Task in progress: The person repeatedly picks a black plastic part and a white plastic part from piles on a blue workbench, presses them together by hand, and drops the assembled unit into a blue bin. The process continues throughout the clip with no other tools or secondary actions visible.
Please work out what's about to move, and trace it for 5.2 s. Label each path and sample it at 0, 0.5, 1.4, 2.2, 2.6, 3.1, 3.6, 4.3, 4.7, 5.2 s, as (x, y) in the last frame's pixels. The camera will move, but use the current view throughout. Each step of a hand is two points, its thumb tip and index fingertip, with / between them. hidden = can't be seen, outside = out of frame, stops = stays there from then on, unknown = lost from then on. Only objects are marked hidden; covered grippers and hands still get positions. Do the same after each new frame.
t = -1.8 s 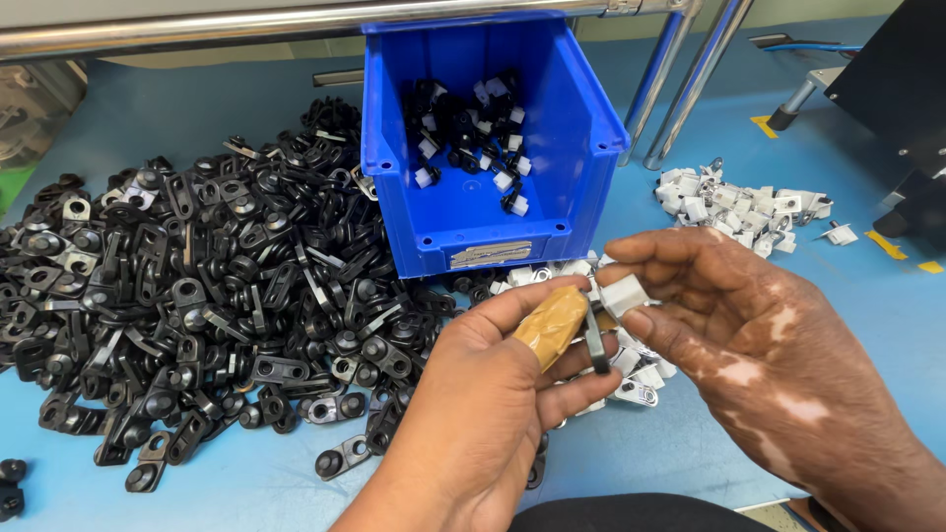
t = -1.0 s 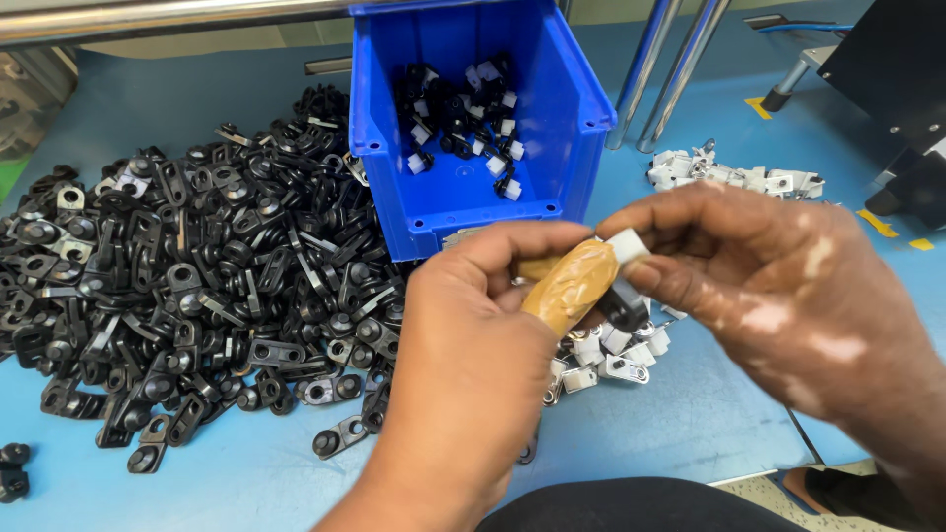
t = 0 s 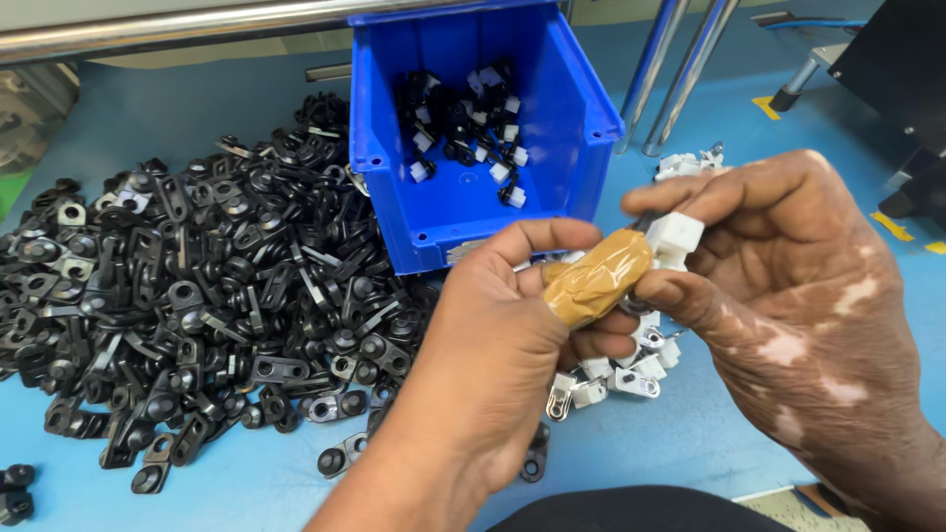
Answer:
black oblong plastic part: (637, 281) (616, 251) hidden (641, 159) (639, 270) (717, 224) (623, 254) (576, 235) (561, 232) (544, 254)
white plastic part with metal tab: (673, 241) (641, 224) (718, 163) (684, 214) (675, 285) (709, 291) (640, 287) (581, 271) (576, 257) (550, 238)
left hand: (615, 276)/(605, 229) (578, 267)/(575, 229) (639, 186)/(579, 115) (638, 188)/(619, 156) (618, 246)/(616, 205) (652, 306)/(642, 242) (565, 269)/(588, 255) (517, 301)/(502, 226) (507, 254)/(523, 233) (508, 272)/(529, 234)
right hand: (663, 284)/(701, 216) (656, 256)/(682, 191) (659, 209)/(716, 110) (637, 240)/(663, 175) (650, 332)/(694, 250) (656, 361)/(746, 266) (601, 341)/(686, 190) (540, 319)/(608, 175) (525, 296)/(565, 176) (582, 262)/(558, 228)

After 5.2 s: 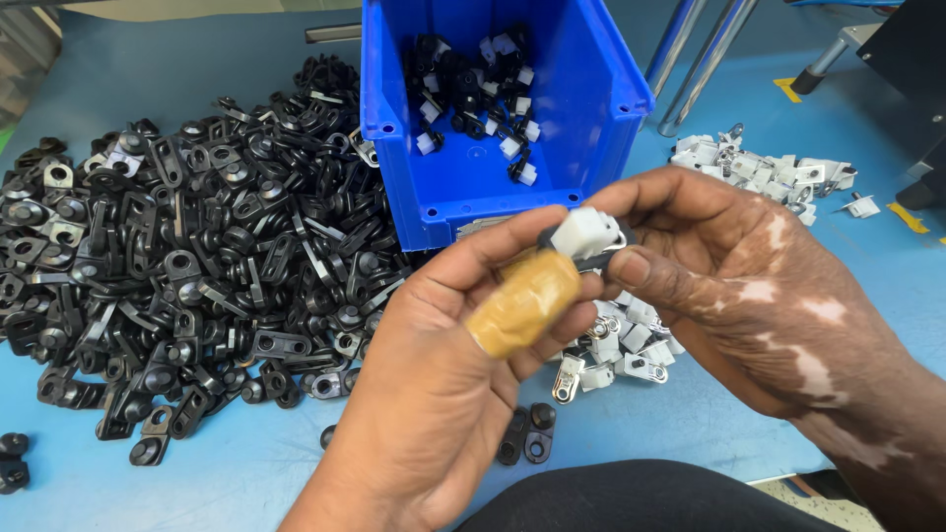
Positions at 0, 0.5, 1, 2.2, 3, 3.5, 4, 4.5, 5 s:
black oblong plastic part: (579, 251) (598, 244) (573, 333) hidden hidden hidden hidden hidden hidden
white plastic part with metal tab: (587, 233) (598, 232) (561, 333) hidden hidden hidden hidden hidden hidden
black oblong plastic part: hidden hidden hidden (493, 348) (550, 312) (579, 303) (576, 281) (612, 273) (624, 276)
white plastic part with metal tab: hidden hidden hidden (618, 283) (638, 262) (645, 262) (624, 275) (641, 230) (666, 222)
left hand: (541, 273)/(561, 227) (578, 312)/(557, 213) (554, 387)/(572, 310) (477, 344)/(491, 299) (513, 313)/(540, 300) (545, 291)/(582, 295) (540, 263)/(576, 284) (573, 272)/(567, 211) (623, 241)/(624, 200)
right hand: (625, 263)/(594, 220) (644, 284)/(630, 217) (627, 379)/(611, 313) (610, 304)/(609, 281) (639, 282)/(632, 256) (659, 294)/(654, 253) (649, 298)/(631, 253) (619, 273)/(640, 197) (651, 262)/(699, 187)

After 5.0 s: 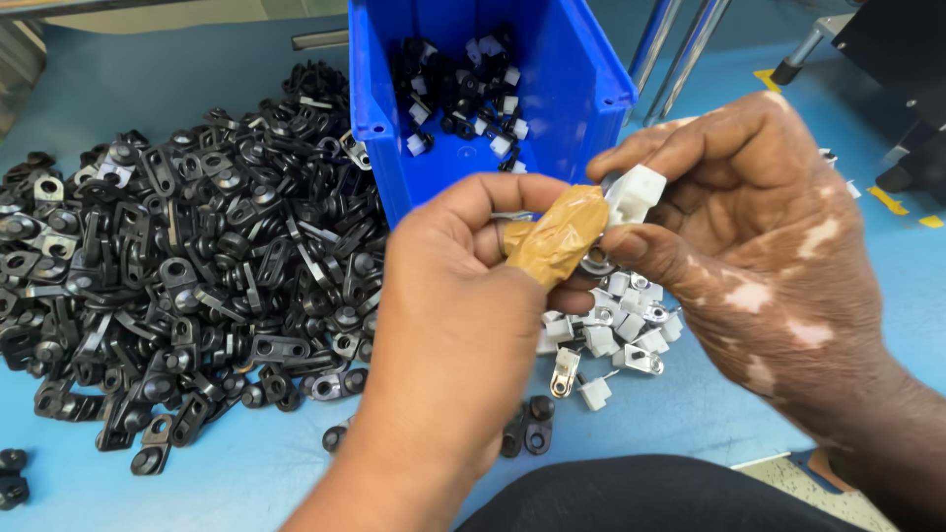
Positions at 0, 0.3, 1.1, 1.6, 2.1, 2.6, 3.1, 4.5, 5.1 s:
black oblong plastic part: (597, 251) (611, 225) (607, 155) (690, 148) (633, 181) (485, 128) hidden hidden hidden
white plastic part with metal tab: (633, 197) (660, 174) (668, 173) (669, 218) (651, 205) hidden hidden hidden hidden
black oblong plastic part: (511, 434) (511, 434) (511, 434) (511, 434) (511, 434) (515, 372) (517, 312) (621, 225) hidden
white plastic part with metal tab: hidden hidden hidden hidden hidden hidden (579, 316) (660, 179) (727, 136)
left hand: (595, 218)/(595, 180) (580, 207)/(580, 174) (558, 167)/(548, 134) (658, 167)/(647, 113) (575, 188)/(576, 157) (557, 433)/(534, 390) (493, 334)/(501, 279) (598, 175)/(590, 135) (576, 149)/(573, 66)
right hand: (619, 234)/(662, 162) (607, 204)/(661, 130) (641, 203)/(651, 159) (629, 265)/(697, 182) (632, 268)/(702, 191) (617, 248)/(609, 188) (586, 322)/(583, 303) (647, 212)/(687, 146) (674, 176)/(688, 152)

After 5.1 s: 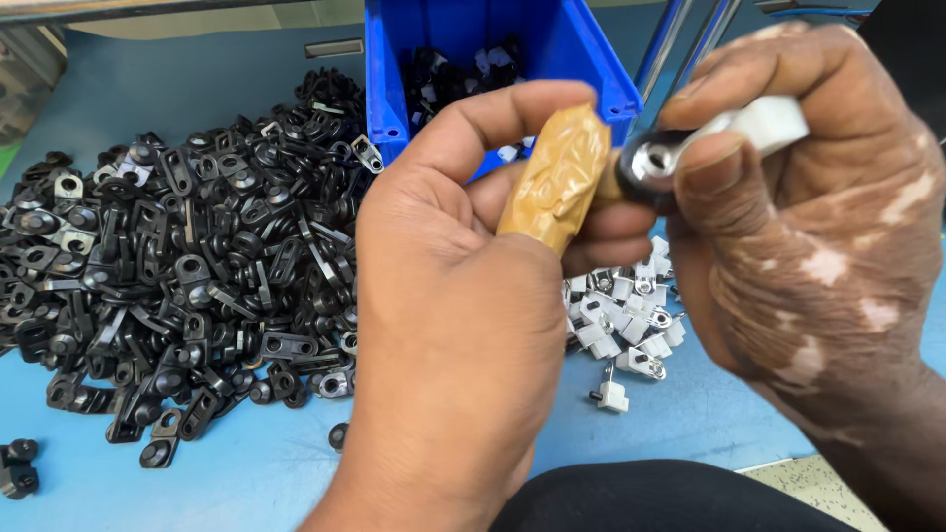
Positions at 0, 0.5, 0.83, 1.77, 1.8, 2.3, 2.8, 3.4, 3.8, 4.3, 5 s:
black oblong plastic part: (650, 166) (643, 179) (638, 186) (542, 98) (542, 98) hidden hidden hidden hidden hidden hidden
white plastic part with metal tab: (754, 130) (686, 141) (668, 184) (523, 117) (507, 86) hidden hidden hidden hidden hidden hidden
black oblong plastic part: (553, 415) (553, 415) (553, 415) (553, 415) (514, 392) (558, 404) (532, 406) (595, 259) (577, 269) (639, 246) (599, 159)
white plastic part with metal tab: (612, 396) (612, 396) (612, 396) (612, 396) (612, 396) (630, 361) (616, 289) (649, 209) (624, 237) (630, 188) (646, 133)
left hand: (603, 139)/(602, 57) (607, 124)/(581, 71) (599, 165)/(589, 102) (525, 400)/(500, 370) (527, 410)/(502, 376) (565, 451)/(563, 372) (531, 370)/(525, 359) (532, 230)/(566, 231) (529, 218)/(571, 240) (549, 226)/(555, 215) (641, 135)/(600, 34)
right hand: (703, 167)/(713, 146) (621, 155)/(631, 107) (645, 222)/(696, 147) (647, 215)/(673, 144) (662, 204)/(690, 147) (641, 360)/(622, 354) (622, 322)/(586, 272) (640, 251)/(632, 203) (636, 262)/(615, 218) (635, 217)/(614, 173) (641, 162)/(625, 104)

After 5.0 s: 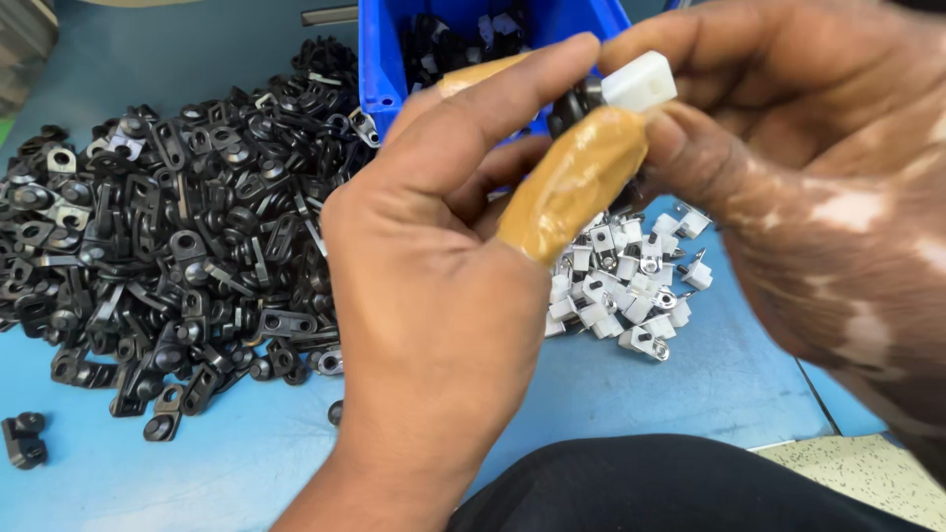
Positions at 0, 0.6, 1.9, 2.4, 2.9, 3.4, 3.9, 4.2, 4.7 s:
black oblong plastic part: (588, 126) (639, 158) (654, 133) (554, 83) (500, 55) hidden hidden hidden hidden
white plastic part with metal tab: (639, 84) (716, 64) (694, 156) (616, 197) (500, 54) hidden hidden hidden hidden
black oblong plastic part: hidden hidden hidden hidden hidden hidden (447, 305) (432, 290) (510, 276)
white plastic part with metal tab: hidden hidden hidden hidden hidden hidden (522, 408) (519, 346) (586, 244)
left hand: (637, 101)/outside (588, 157)/(596, 74) (591, 205)/(577, 143) (552, 227)/(533, 188) (470, 311)/(453, 274) (448, 316)/(446, 288) (419, 341)/(450, 275) (422, 306)/(432, 262) (485, 260)/(500, 267)
right hand: (638, 134)/(621, 71) (645, 91)/(690, 31) (665, 221)/(719, 132) (588, 246)/(635, 182) (541, 271)/(544, 238) (540, 278)/(555, 275) (543, 421)/(490, 397) (526, 364)/(513, 338) (600, 255)/(569, 246)

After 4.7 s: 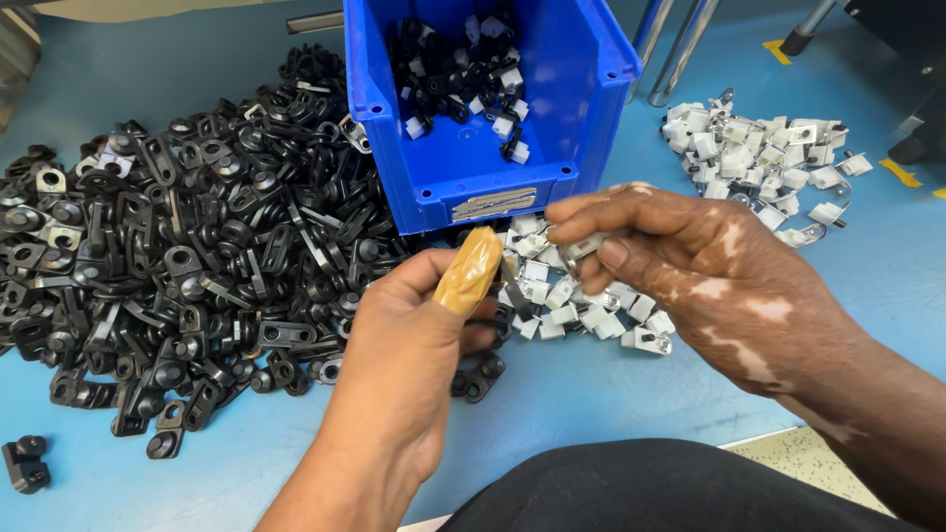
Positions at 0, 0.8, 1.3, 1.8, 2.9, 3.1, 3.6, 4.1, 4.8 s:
black oblong plastic part: (507, 281) (559, 213) (565, 186) (590, 164) (606, 132) (609, 125) (628, 182) (550, 213) (450, 135)
white plastic part with metal tab: (582, 247) (606, 209) (588, 152) (636, 128) (600, 203) (626, 181) (641, 217) (574, 218) hidden
left hand: (482, 266)/(497, 273) (532, 203)/(571, 213) (518, 223)/(514, 121) (558, 209)/(553, 140) (571, 125)/(535, 47) (577, 183)/(538, 102) (569, 208)/(586, 118) (433, 311)/(446, 278) (456, 291)/(465, 255)
right hand: (596, 258)/(566, 249) (636, 227)/(621, 186) (603, 199)/(607, 136) (621, 159)/(658, 103) (591, 239)/(616, 156) (607, 258)/(663, 163) (602, 274)/(679, 195) (551, 248)/(555, 191) (506, 265)/(525, 262)

